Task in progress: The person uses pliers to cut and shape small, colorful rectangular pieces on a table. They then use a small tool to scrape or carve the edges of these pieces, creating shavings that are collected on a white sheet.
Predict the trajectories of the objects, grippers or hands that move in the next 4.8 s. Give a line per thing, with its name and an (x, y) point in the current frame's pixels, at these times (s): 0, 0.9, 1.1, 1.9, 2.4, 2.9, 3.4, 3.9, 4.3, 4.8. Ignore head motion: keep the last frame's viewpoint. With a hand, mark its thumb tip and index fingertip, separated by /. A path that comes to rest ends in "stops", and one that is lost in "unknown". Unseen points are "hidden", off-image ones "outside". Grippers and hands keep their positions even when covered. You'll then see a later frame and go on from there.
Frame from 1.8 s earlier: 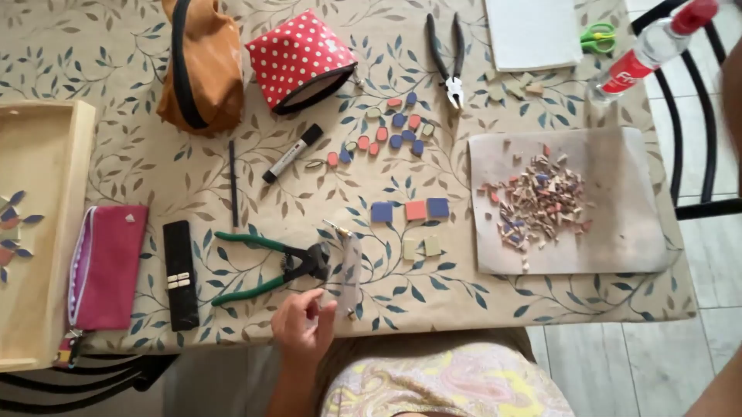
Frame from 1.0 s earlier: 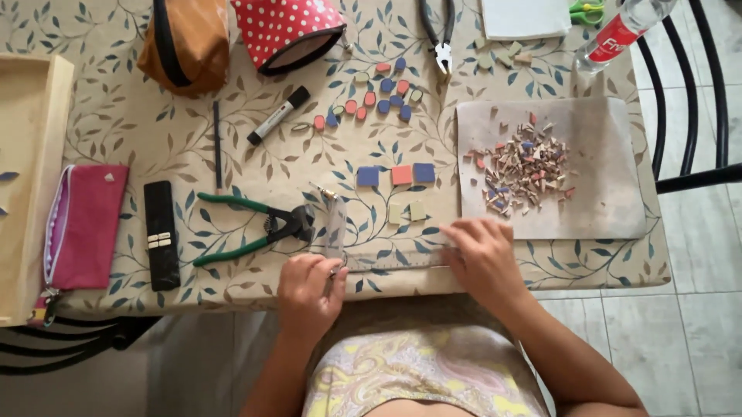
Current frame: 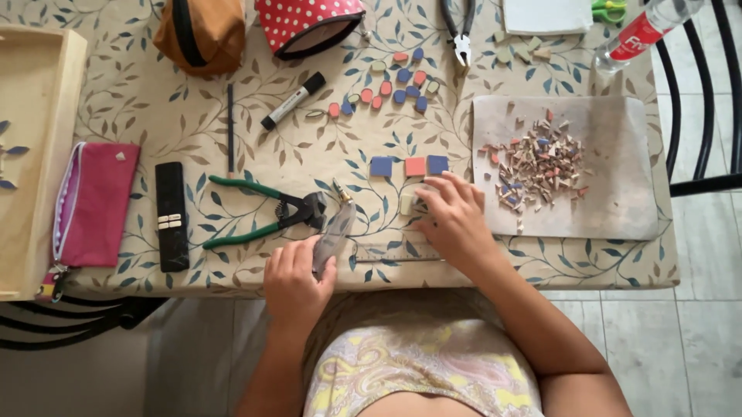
green-handled tile nippers: (279, 212) (279, 212) (279, 212) (275, 198) (289, 165) (366, 215) stops
pale green tile: (407, 204) (409, 221) (410, 218) (408, 190) (409, 193) (413, 203) stops
left hand: (332, 262)/(317, 239) (290, 251)/(274, 203) (277, 257)/(274, 182) (260, 208)/(266, 184) (281, 204)/(289, 188) (348, 231)/(356, 216) (358, 226)/(362, 218) (357, 228)/(358, 223) stops
right hand: (416, 224)/(417, 191) (427, 226)/(418, 209) (423, 226)/(409, 214) (417, 197)/(412, 180) (421, 198)/(411, 180) (423, 206)/(412, 191) (425, 201)/(414, 188) (425, 201)/(415, 189) (425, 199)/(415, 188) (408, 218)/(405, 183)

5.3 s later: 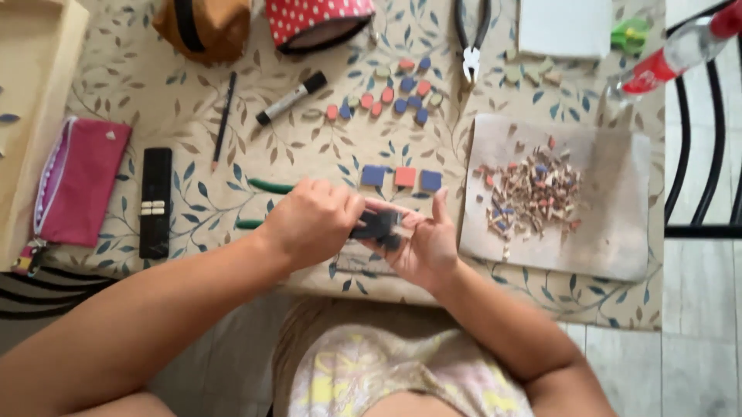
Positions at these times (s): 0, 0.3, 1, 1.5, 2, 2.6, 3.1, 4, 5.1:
green-handled tile nippers: (357, 224) (355, 226) (356, 224) (355, 224) (354, 224) (370, 284) (364, 281) (367, 279) (355, 205)
pale green tile: (398, 229) (392, 240) (390, 236) (389, 235) (389, 231) (397, 240) (396, 235) (396, 232) (401, 186)
left hand: (354, 217)/(344, 210) (345, 210)/(342, 206) (347, 208)/(337, 207) (348, 210)/(337, 208) (340, 209)/(332, 212) (385, 310)/(384, 303) (365, 347)/(378, 295) (359, 334)/(373, 312) (322, 233)/(320, 216)
right hand: (445, 189)/(368, 204) (433, 195)/(361, 209) (425, 194)/(359, 208) (418, 194)/(357, 209) (407, 194)/(367, 211) (393, 259)/(383, 235) (390, 255)/(382, 228) (393, 248)/(383, 218) (448, 166)/(389, 153)

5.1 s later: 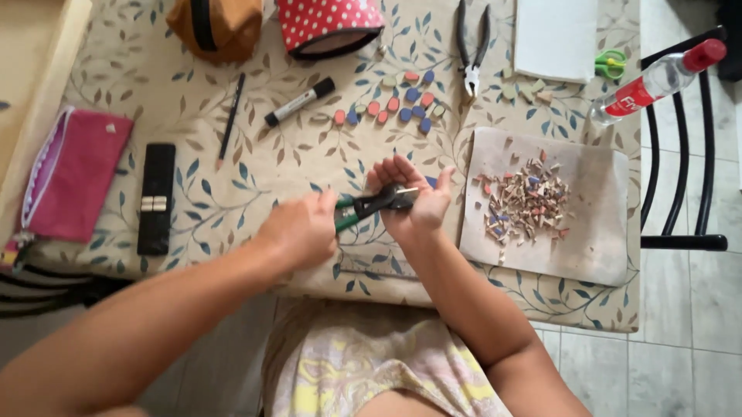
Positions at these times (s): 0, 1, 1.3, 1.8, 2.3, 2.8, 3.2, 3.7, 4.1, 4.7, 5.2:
green-handled tile nippers: (363, 207) (350, 204) (348, 208) (232, 211) (292, 268) (326, 278) (237, 210) (267, 189) stops
clear-handled glass cutter: (320, 244) (320, 244) (320, 244) (320, 244) (320, 244) (320, 244) (320, 244) (320, 244) (320, 244) (323, 225) (390, 249)
clear plastic ruler: (385, 265) (385, 265) (385, 265) (385, 265) (385, 265) (385, 265) (385, 265) (385, 265) (385, 265) (385, 265) (421, 241)
pale green tile: (407, 190) hidden hidden hidden hidden (344, 175) stops
pale green tile: hidden hidden hidden hidden (424, 227) (424, 227) (424, 227) (428, 234) (411, 241) (408, 239) (410, 227)
left hand: (331, 234)/(329, 217) (318, 229)/(319, 198) (319, 224)/(328, 181) (276, 262)/(277, 201) (295, 321)/(329, 281) (319, 333)/(356, 296) (256, 240)/(227, 197) (291, 213)/(250, 172) (295, 223)/(262, 188) (322, 242)/(323, 231) (378, 269)/(388, 245)
right hand: (451, 172)/(397, 158) (428, 169)/(379, 165) (410, 173)/(375, 176) (412, 113)/(422, 105) (359, 159)/(357, 158) (354, 165)/(351, 163) (438, 227)/(431, 207) (427, 246)/(429, 227) (412, 252)/(414, 230) (423, 247)/(423, 237) (414, 239)/(415, 235)

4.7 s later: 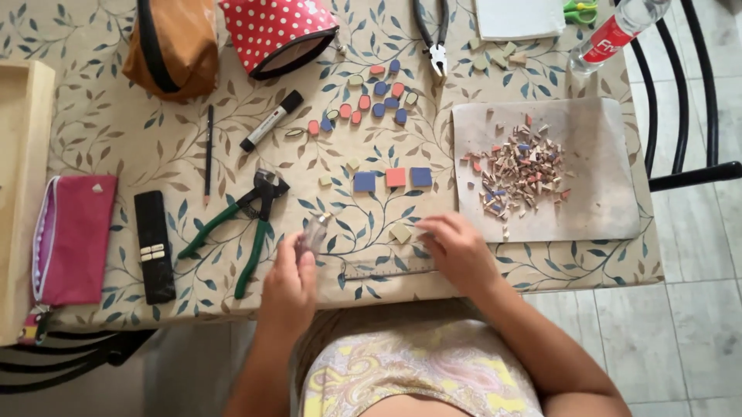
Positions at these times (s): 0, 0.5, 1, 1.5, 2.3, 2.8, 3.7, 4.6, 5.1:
clear-handled glass cutter: (311, 237) (380, 250) (378, 252) (381, 255) (382, 259) (380, 248) stops
clear plastic ruler: (397, 268) (399, 249) (398, 252) (401, 256) (403, 263) stops
pale green tile: (400, 233) (398, 222) stops
left hand: (313, 255)/(314, 243) (374, 270)/(378, 244) (378, 271)/(390, 245) (380, 273)/(393, 247) (379, 282)/(392, 253) (374, 273)/(387, 244) (381, 268)/(394, 238) (383, 266)/(393, 237) (384, 262)/(393, 234)
right hand: (417, 238)/(414, 228) (403, 233)/(404, 229) (406, 230)/(405, 227) (397, 232)/(402, 228) (400, 239)/(398, 240) (406, 231)/(410, 219) (401, 227)/(413, 216) stops

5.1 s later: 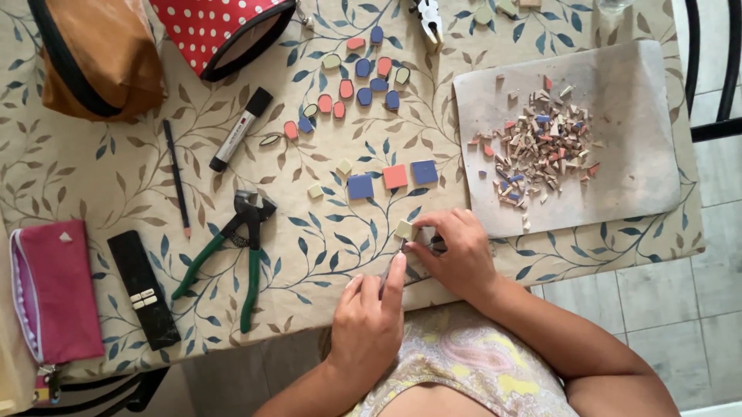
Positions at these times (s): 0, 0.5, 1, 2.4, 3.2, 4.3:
left hand: (395, 289)/(402, 258) (396, 284)/(403, 254) (394, 284)/(401, 253) (401, 297)/(406, 251) (399, 292)/(408, 245) (404, 288)/(413, 242)

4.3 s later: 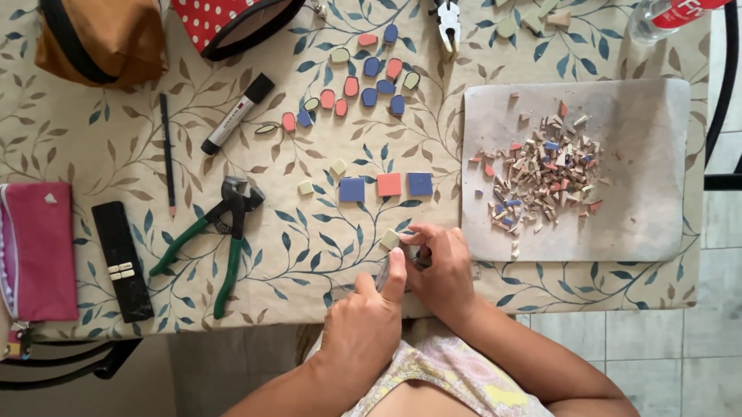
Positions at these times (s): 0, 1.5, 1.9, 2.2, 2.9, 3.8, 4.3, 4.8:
clear-handled glass cutter: (383, 276) (363, 291) (286, 257) (285, 258) (269, 273) stops
black-handled pliers: (448, 20) (448, 20) (448, 20) (448, 20) (448, 20) outside (277, 261) (265, 302)
pale green tile: (390, 239) (390, 242) (391, 242) (394, 241) (397, 242) (421, 195) (393, 229) (379, 252)
left hand: (382, 301)/(397, 256) (367, 297)/(359, 265) (302, 264)/(275, 238) (307, 265)/(269, 237) (397, 24)/outside outside (263, 274)/(265, 265) (246, 305)/(251, 289)
right hand: (402, 246)/(412, 232) (394, 256)/(413, 230) (405, 265)/(409, 218) (413, 256)/(390, 228) (407, 246)/(385, 236) (420, 218)/(424, 187) (397, 249)/(395, 214) (384, 269)/(379, 240)

